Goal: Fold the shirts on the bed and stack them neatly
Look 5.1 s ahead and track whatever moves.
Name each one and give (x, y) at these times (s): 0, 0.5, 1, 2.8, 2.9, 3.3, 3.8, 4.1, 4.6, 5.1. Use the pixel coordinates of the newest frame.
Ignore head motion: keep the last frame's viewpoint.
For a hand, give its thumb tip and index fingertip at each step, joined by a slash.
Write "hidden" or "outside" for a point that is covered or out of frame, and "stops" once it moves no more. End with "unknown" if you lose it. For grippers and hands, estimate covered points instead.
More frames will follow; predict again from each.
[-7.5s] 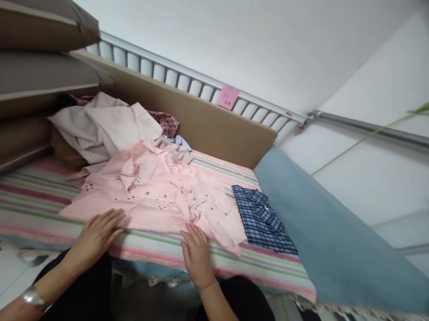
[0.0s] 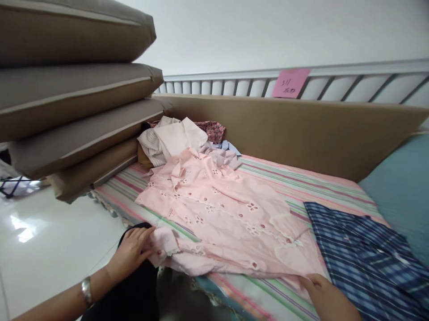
pink eyelet blouse: (228, 212) (223, 211) (225, 204) (212, 204) (209, 205) (212, 204) (208, 207) (205, 200) (213, 206) (217, 205)
left hand: (153, 245)/(154, 232) (188, 153)/(184, 151) unknown
right hand: (300, 275)/(301, 288) (302, 273)/(302, 283) (306, 272)/(306, 285) (253, 260)/(247, 251) (253, 260)/(247, 251) (230, 249)/(230, 232) (224, 242)/(227, 227) (223, 242)/(227, 227) (268, 230)/(261, 234) (258, 234)/(253, 236)

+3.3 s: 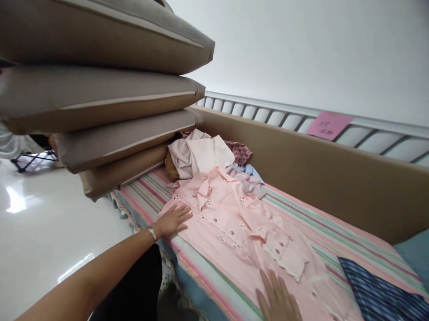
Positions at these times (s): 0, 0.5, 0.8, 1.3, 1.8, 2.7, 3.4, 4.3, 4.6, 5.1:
pink eyelet blouse: (245, 236) (238, 238) (236, 230) (245, 240) (254, 241) (271, 258) (257, 245) (255, 247) (270, 251) (259, 246)
left hand: (187, 228)/(193, 215) (186, 222)/(190, 211) (184, 219)/(189, 209) (186, 216)/(190, 209) (303, 262)/(291, 247) (300, 211)/(289, 210) (175, 208)/(181, 208) (197, 202)/(198, 200) (217, 182)/(213, 183) (179, 212)/(180, 213)
right hand: (261, 296)/(260, 274) (259, 288)/(260, 268) (259, 288)/(261, 269) (318, 290)/(306, 291) (302, 290)/(295, 290) (297, 283)/(284, 271) (294, 284)/(284, 276) (299, 283)/(289, 278) (309, 281)/(289, 282) (300, 286)/(297, 290)

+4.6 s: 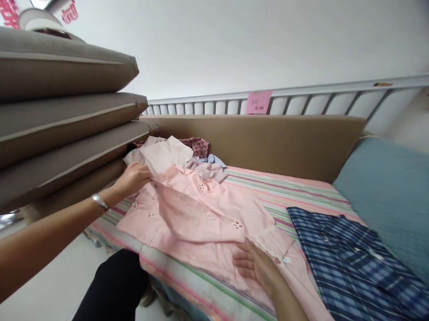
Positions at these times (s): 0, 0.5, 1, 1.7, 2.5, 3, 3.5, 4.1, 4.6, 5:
pink eyelet blouse: (208, 223) (208, 223) (204, 225) (196, 228) (186, 214) (176, 209) (165, 208) (170, 209) (170, 212) (165, 208)
left hand: (150, 178)/(149, 180) (132, 218)/(135, 219) (134, 192)/(137, 192) (127, 221)/(132, 224) (174, 226)/(177, 223) (170, 210)/(178, 211) (158, 210)/(165, 210) (141, 204)/(147, 203) (138, 206)/(144, 204) (144, 212)/(148, 212)
right hand: (246, 237)/(237, 245) (241, 244)/(242, 250) (248, 257)/(248, 252) (248, 270)/(245, 282) unknown

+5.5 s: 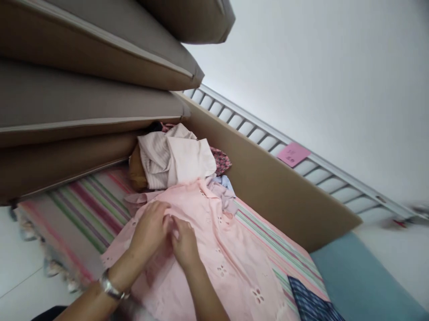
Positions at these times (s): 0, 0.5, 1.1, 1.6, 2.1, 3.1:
pink eyelet blouse: (204, 263) (201, 249) (196, 242) (198, 234) (201, 256) (202, 265)
left hand: (166, 217)/(171, 212) (187, 239)/(188, 242) (191, 247)/(193, 244) (187, 243)/(193, 226) (196, 233)/(193, 218) (179, 220)/(180, 210)
right hand: (174, 232)/(172, 218) (223, 205)/(224, 199) (213, 188)/(213, 183) (207, 175)/(207, 176) (190, 199)/(188, 194) (251, 210)/(248, 214)

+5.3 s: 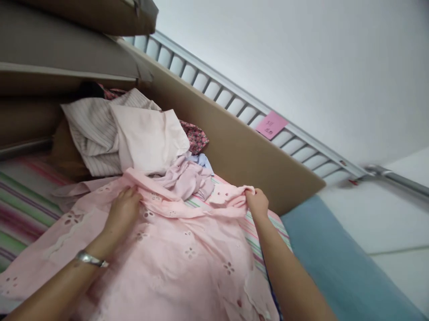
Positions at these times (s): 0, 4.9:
pink eyelet blouse: (168, 259) (171, 250)
left hand: (139, 201)/(144, 199) (138, 166)/(136, 161)

